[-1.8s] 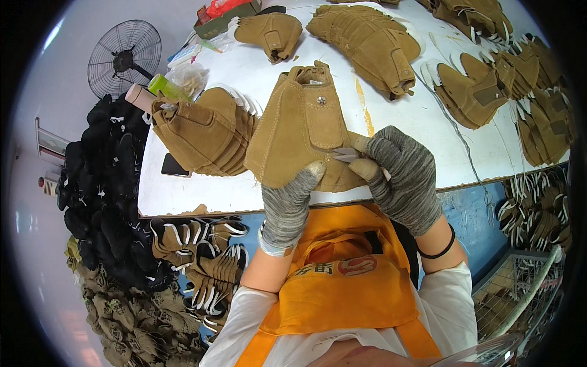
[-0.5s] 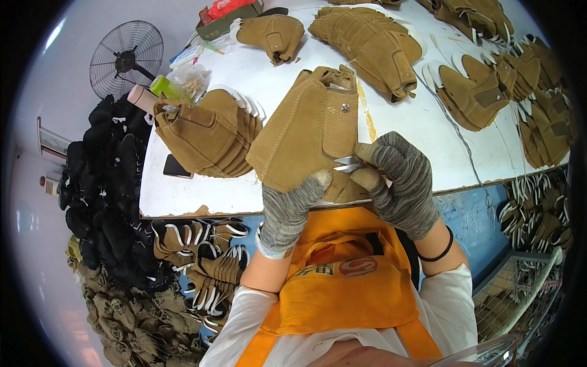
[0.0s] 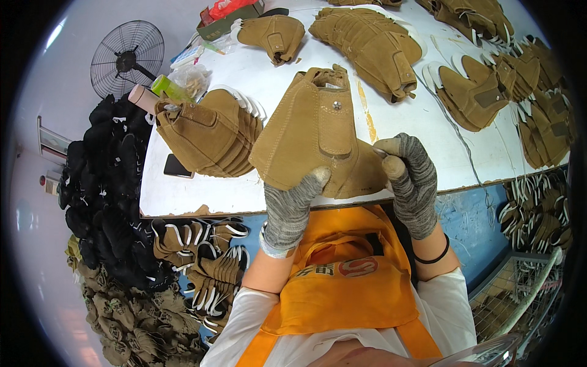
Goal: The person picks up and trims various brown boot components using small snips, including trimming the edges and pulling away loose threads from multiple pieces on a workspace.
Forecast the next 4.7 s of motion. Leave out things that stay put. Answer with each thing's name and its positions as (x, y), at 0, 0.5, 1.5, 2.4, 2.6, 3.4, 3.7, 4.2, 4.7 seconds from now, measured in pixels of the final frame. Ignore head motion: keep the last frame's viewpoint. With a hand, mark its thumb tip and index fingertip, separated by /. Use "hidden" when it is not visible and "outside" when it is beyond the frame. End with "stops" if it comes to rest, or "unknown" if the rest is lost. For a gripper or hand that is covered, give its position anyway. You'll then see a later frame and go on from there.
brown suede boot upper: (310, 136) (310, 137) (313, 134) (331, 126) (338, 120) (345, 126) (337, 117) (325, 119) (328, 116)
pink thread snips: (382, 154) (359, 161) (375, 152) (398, 133) (406, 125) (400, 105) (418, 141) (364, 163) (361, 160)
left hand: (323, 170)/(307, 146) (323, 170)/(309, 148) (328, 168)/(314, 149) (360, 169)/(352, 143) (355, 167)/(346, 143) (325, 159)/(350, 149) (311, 150)/(337, 134) (319, 153)/(339, 140) (325, 147)/(342, 138)
right hand: (378, 165)/(375, 152) (359, 173)/(366, 146) (375, 160)/(375, 141) (363, 132)/(380, 105) (372, 123)/(384, 108) (375, 110)/(376, 86) (389, 131)/(390, 120) (356, 175)/(369, 155) (358, 169)/(369, 159)

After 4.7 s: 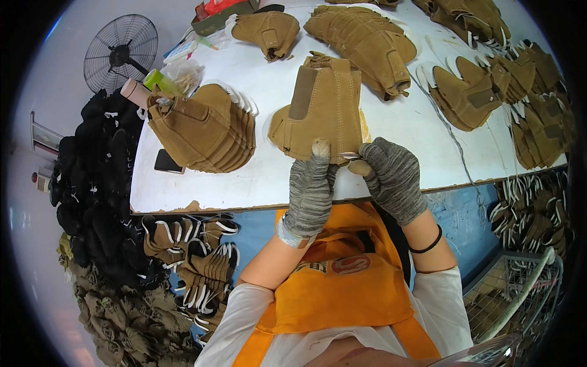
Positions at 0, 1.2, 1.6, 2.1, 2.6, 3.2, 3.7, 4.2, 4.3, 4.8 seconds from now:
brown suede boot upper: (321, 112) (329, 141) (325, 145) (330, 152) (335, 152) (333, 153) (336, 154) stops
pink thread snips: (353, 156) (399, 114) (378, 103) (393, 102) (373, 111) (372, 111) (371, 118) (388, 117) (404, 101) (377, 127)
left hand: (318, 142)/(335, 134) (296, 154)/(324, 142) (294, 160)/(320, 147) (284, 155)/(319, 142) (292, 153)/(324, 142) (291, 152)/(327, 140) (296, 151)/(330, 140) (301, 155)/(330, 145) stops
right hand: (351, 165)/(362, 155) (373, 121)/(378, 109) (358, 104)/(364, 93) (387, 114)/(385, 99) (377, 122)/(381, 102) (386, 117)/(380, 98) (384, 122)/(376, 101) (395, 121)/(385, 114) (411, 109)/(395, 110) (378, 124)/(381, 102)

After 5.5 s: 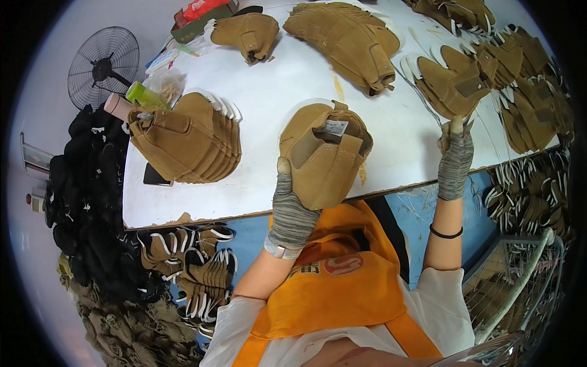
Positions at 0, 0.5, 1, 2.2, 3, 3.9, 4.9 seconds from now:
brown suede boot upper: (325, 152) (325, 140) (351, 144) (362, 163) (347, 136) (293, 119) (307, 110)
pink thread snips: hidden hidden (392, 127) (367, 131) (402, 131) (395, 125) (400, 130)
left hand: (278, 161)/(312, 147) (337, 180)/(325, 147) (354, 195)/(334, 146) (353, 208)/(350, 161) (349, 180)/(331, 137) (255, 138)/(271, 117) (278, 167)/(283, 127)
right hand: (452, 119)/(447, 118) (410, 135)/(404, 116) (366, 134)/(368, 112) (375, 134)/(369, 131) (379, 135)/(380, 115) (396, 133)/(400, 116) (363, 136)/(348, 125)

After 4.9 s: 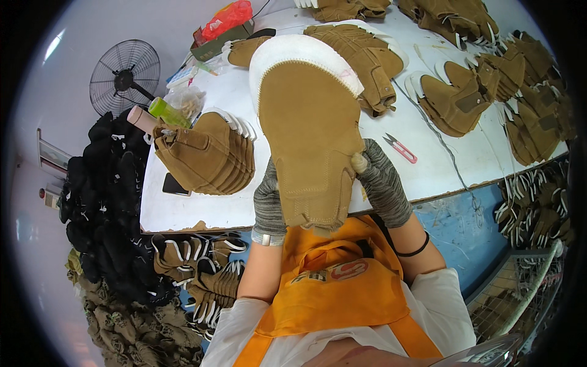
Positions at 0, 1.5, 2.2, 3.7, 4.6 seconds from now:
brown suede boot upper: (308, 133) (189, 143) stops
left hand: (282, 184)/(289, 148) (171, 125)/(147, 100) (276, 146)/(266, 125) (250, 173)/(264, 170) (320, 100)/(327, 100)
right hand: (356, 156)/(346, 146) (212, 126)/(221, 135) (366, 94)/(310, 90) (315, 217)/(296, 201) (416, 177)/(413, 169)

